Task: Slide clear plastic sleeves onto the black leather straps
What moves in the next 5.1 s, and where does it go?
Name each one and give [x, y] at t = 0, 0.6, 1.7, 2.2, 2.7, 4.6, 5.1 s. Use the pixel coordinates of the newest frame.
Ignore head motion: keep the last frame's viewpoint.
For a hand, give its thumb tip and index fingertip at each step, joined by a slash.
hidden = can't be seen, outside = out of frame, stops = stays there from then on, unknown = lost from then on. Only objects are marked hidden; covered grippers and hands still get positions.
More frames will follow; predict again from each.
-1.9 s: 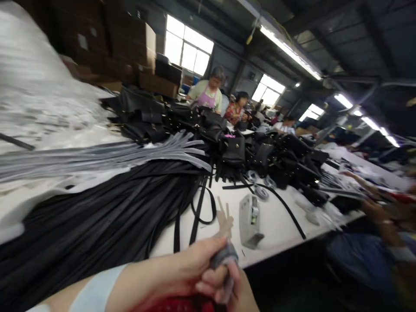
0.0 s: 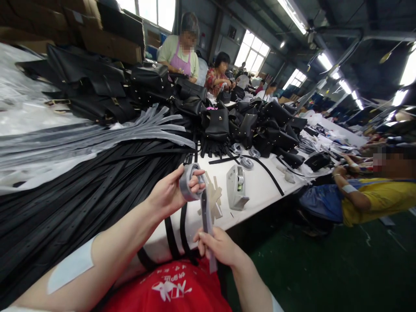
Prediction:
black strap in clear plastic sleeve: [194, 186] [208, 208] [186, 206] [185, 205] [178, 198] [179, 195] [195, 194]
tan paper strip: hidden hidden hidden [214, 193] hidden [198, 200] [198, 202]
left hand: [188, 168]/[205, 176] [201, 214]/[194, 227] [187, 205]/[181, 218] [187, 204]/[181, 216] [176, 187]/[183, 198] [177, 180]/[181, 194] [191, 192]/[187, 203]
right hand: [200, 232]/[195, 242] [231, 201]/[212, 212] [214, 201]/[214, 197] [220, 195]/[218, 196] unknown

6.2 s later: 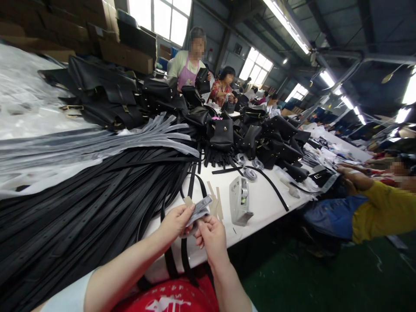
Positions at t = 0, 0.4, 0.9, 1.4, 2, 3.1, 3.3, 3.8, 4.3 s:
black strap in clear plastic sleeve: [200, 211] [194, 210] [198, 230] [195, 238] [197, 249] [189, 252] [193, 248] [194, 236] [198, 224]
tan paper strip: [189, 203] [196, 228] [199, 227] [203, 232] [201, 235] [199, 237] [199, 231] [198, 224] [198, 219]
piece of clear tape: hidden hidden hidden hidden hidden hidden hidden [248, 211] [242, 228]
left hand: [198, 205]/[192, 220] [189, 201]/[187, 219] [199, 217]/[194, 235] [203, 218]/[200, 235] [201, 244]/[205, 246] [202, 228]/[205, 221] [206, 224]/[206, 217] [204, 216]/[202, 219] [201, 211]/[201, 212]
right hand: [197, 219]/[198, 223] [191, 247]/[196, 222] [208, 229]/[201, 225] [208, 227]/[204, 230] [200, 238]/[203, 232] [208, 243]/[198, 233] [233, 221]/[227, 217] [253, 211]/[249, 213] [247, 222]/[244, 226]

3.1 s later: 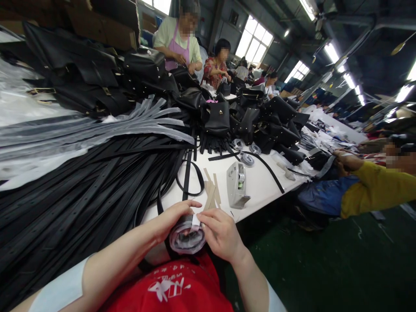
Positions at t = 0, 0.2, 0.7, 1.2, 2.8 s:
black strap in clear plastic sleeve: [187, 237] [190, 232] [190, 221] [195, 210] hidden
tan paper strip: [196, 222] [196, 217] [194, 210] [194, 205] hidden
piece of clear tape: hidden hidden [245, 195] [239, 211] hidden
left hand: [198, 213]/[202, 206] [202, 209]/[202, 203] [200, 202]/[198, 205] [197, 198]/[197, 198] unknown
right hand: [205, 228]/[194, 218] [230, 205]/[224, 202] [250, 195]/[246, 196] [244, 205]/[241, 209] [218, 179]/[216, 174]

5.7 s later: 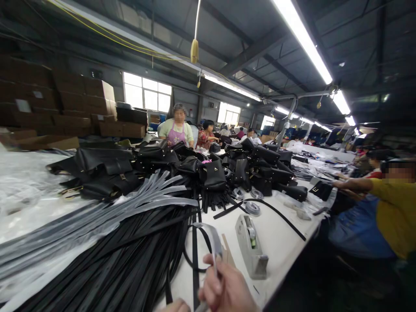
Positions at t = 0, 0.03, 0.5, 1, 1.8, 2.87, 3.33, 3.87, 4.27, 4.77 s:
black strap in clear plastic sleeve: [213, 247] [220, 245] [353, 245] [304, 311] [239, 274] hidden hidden [215, 271] [221, 275] [218, 270]
right hand: [221, 258]/[204, 263] [230, 253]/[214, 260] [368, 255]/[334, 253] outside [275, 287]/[265, 283] unknown

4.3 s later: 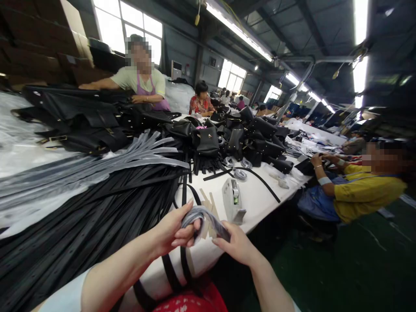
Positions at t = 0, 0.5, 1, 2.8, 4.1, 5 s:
black strap in clear plastic sleeve: [203, 219] [201, 215] [198, 219] [175, 232] [162, 241] [182, 219]
left hand: [192, 200]/[197, 228] [209, 233]/[204, 225] [193, 200]/[195, 228] [176, 216]/[168, 230] [164, 217]/[167, 222] [177, 217]/[182, 216]
right hand: [215, 240]/[216, 234] [219, 240]/[211, 252] [222, 221]/[219, 236] [164, 211]/[161, 204] [191, 247]/[196, 258] [181, 224]/[178, 241]

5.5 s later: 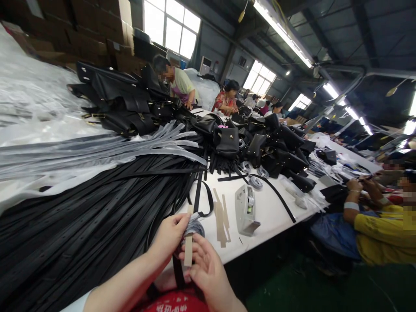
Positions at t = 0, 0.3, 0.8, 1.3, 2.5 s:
black strap in clear plastic sleeve: [193, 231] [193, 241] [192, 270] hidden [203, 258]
tan paper strip: [188, 249] [195, 244] [202, 250] [199, 263] [206, 253]
left hand: [193, 213]/[193, 224] [199, 220]/[198, 228] [203, 260]/[202, 247] unknown
right hand: [186, 268]/[193, 236] [198, 249]/[192, 244] [197, 257]/[202, 255] [198, 262]/[200, 262] [260, 212]/[254, 217]

